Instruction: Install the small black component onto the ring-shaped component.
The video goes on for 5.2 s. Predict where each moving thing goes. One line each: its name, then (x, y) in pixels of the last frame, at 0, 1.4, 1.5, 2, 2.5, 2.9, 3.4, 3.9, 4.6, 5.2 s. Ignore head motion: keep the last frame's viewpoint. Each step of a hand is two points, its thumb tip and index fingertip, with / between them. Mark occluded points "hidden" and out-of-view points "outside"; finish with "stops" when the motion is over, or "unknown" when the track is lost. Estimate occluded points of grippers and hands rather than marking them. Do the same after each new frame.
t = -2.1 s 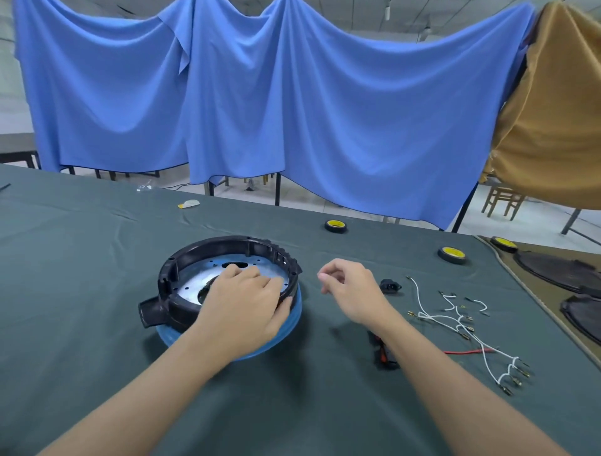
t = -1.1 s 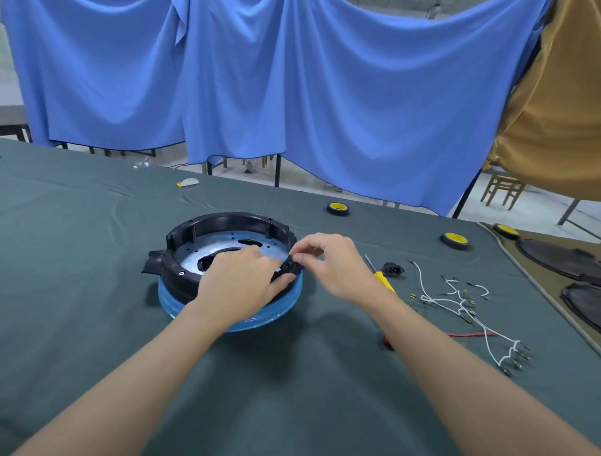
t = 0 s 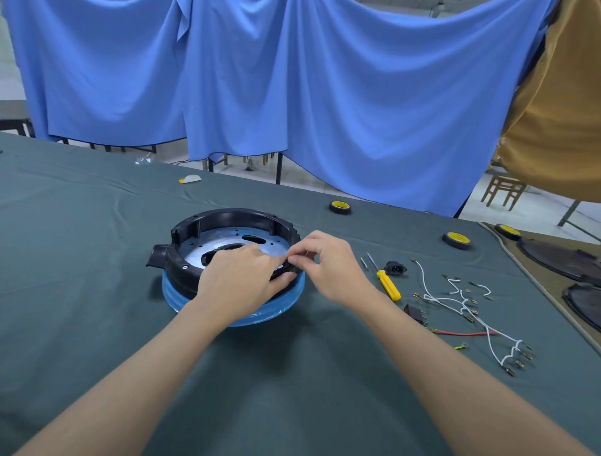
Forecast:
left hand: (296, 269)/(282, 261) (295, 267)/(272, 268) (296, 267)/(273, 270) (293, 270)/(263, 279) (288, 271)/(257, 284) (286, 268)/(258, 283) (290, 266)/(258, 282) (294, 266)/(272, 263) (280, 292)/(273, 280) (287, 281)/(277, 261)
right hand: (293, 256)/(285, 256) (315, 249)/(293, 247) (308, 258)/(287, 255) (296, 258)/(289, 257) (297, 256)/(288, 259) (289, 257)/(286, 263) (297, 260)/(289, 262) (303, 265)/(287, 260) (309, 271)/(311, 259) (309, 271)/(313, 267)

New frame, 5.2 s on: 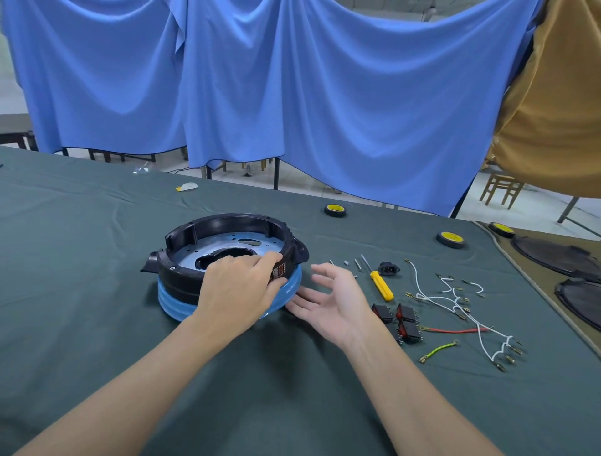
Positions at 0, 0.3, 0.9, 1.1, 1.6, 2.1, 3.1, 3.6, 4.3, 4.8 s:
black ring housing with blue metal plate: (228, 268) (231, 268) (232, 269) (232, 268) (233, 269) (234, 268) (254, 222) (284, 263) (288, 296) (298, 304)
silver screw: hidden hidden hidden hidden hidden hidden (328, 216) (313, 211) (257, 235) (249, 246)
left hand: (280, 284)/(270, 265) (289, 299)/(268, 259) (271, 308)/(267, 263) (267, 314)/(267, 260) (261, 324)/(263, 267) (263, 319)/(264, 265) (258, 161)/(216, 154) (228, 195)/(236, 210) (240, 234)/(251, 255) (237, 240)/(250, 257)
right hand: (301, 273)/(306, 269) (305, 273)/(305, 269) (307, 273)/(306, 268) (309, 273)/(308, 268) (342, 278)/(344, 274) (350, 283)/(343, 274) (338, 221)/(334, 219) (323, 213)/(319, 211) (266, 226)/(256, 221) (258, 234)/(243, 229)

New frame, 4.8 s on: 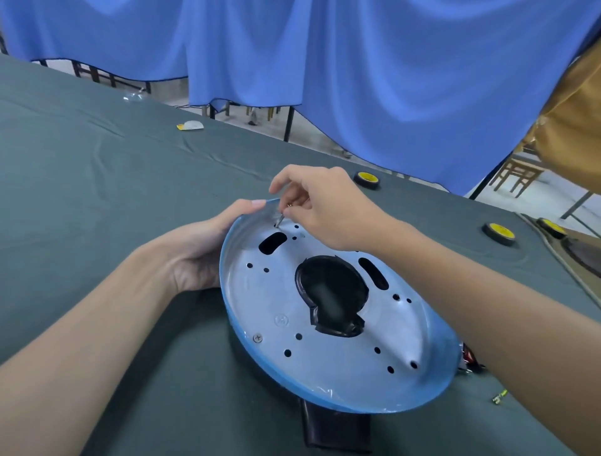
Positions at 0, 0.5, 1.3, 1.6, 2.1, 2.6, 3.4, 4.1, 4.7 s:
black ring housing with blue metal plate: (333, 301) (334, 299) (333, 301) (332, 301) (334, 301) (333, 300) (331, 301) (314, 291) (320, 286)
silver screw: (279, 220) (276, 223) (275, 226) (275, 227) (275, 227) hidden hidden (257, 223) (252, 231)
yellow-handled screwdriver: (432, 281) (432, 281) (432, 281) (432, 281) (432, 281) (432, 281) (432, 281) (432, 281) (425, 267)
left hand: (264, 209)/(274, 231) (269, 206)/(284, 238) (263, 204)/(283, 243) (264, 206)/(282, 244) (267, 205)/(283, 243) (267, 206)/(282, 243) (268, 211)/(278, 241) (253, 211)/(258, 234) (253, 221)/(256, 234)
right hand: (294, 205)/(274, 196) (289, 211)/(267, 202) (275, 222)/(276, 229) (281, 221)/(276, 225) (281, 217)/(273, 224) (277, 221)/(277, 225) (275, 223)/(276, 228) (377, 196)/(397, 224) (429, 267)/(437, 263)

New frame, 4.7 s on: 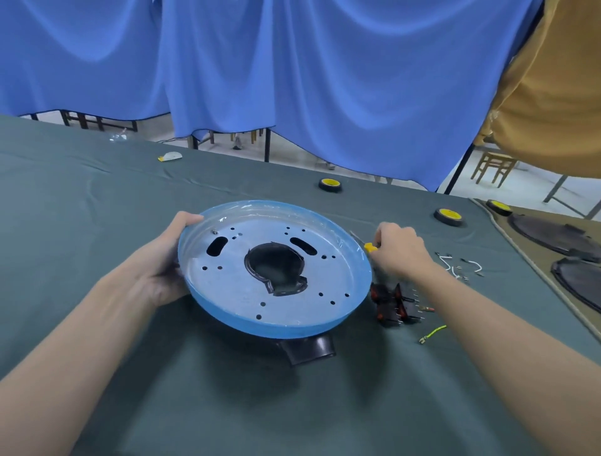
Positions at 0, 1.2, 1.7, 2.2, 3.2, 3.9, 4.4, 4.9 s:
black ring housing with blue metal plate: (275, 270) (289, 286) stops
silver screw: (214, 231) hidden hidden (202, 268) stops
yellow-handled screwdriver: (370, 248) (266, 183) (258, 185) (223, 200) (209, 206) (191, 208) (197, 214) (194, 214)
left hand: (213, 223)/(218, 234) (216, 260)/(219, 273) (223, 260)/(219, 275) (222, 224)/(229, 232) (215, 224)/(211, 253) (218, 225)/(187, 253) stops
right hand: (373, 248)/(380, 244) (269, 171)/(278, 163) (262, 174)/(272, 163) (231, 193)/(226, 171) (222, 198)/(205, 178) (186, 194)/(197, 190) (177, 197)/(190, 182) (188, 203)/(178, 178)

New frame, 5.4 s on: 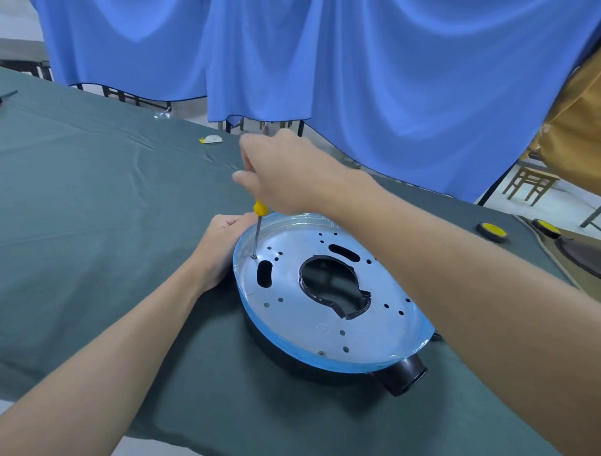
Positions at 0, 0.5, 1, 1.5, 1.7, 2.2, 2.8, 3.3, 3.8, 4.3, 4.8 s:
right hand: (235, 175)/(253, 163) (239, 189)/(266, 186) (253, 179)/(247, 163) (228, 170)/(247, 167) (243, 202)/(228, 175) (247, 187)/(238, 167) (232, 188)/(243, 171) (247, 191)/(247, 180) (242, 177)/(256, 172) (236, 189)/(267, 184) (248, 180)/(246, 180)

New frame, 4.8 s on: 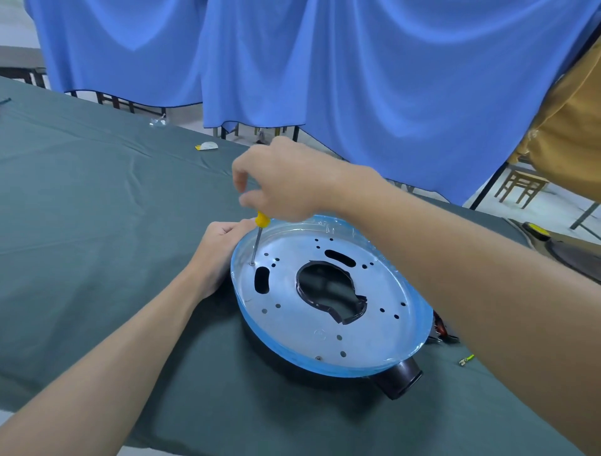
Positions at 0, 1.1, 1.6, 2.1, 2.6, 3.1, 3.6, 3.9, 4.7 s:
right hand: (246, 188)/(243, 188) (256, 209)/(243, 194) (242, 202)/(254, 202) (239, 208)/(273, 198) (243, 203)/(234, 183) (236, 194)/(241, 169) (248, 205)/(251, 185) (253, 210)/(249, 184) (250, 219)/(264, 214)

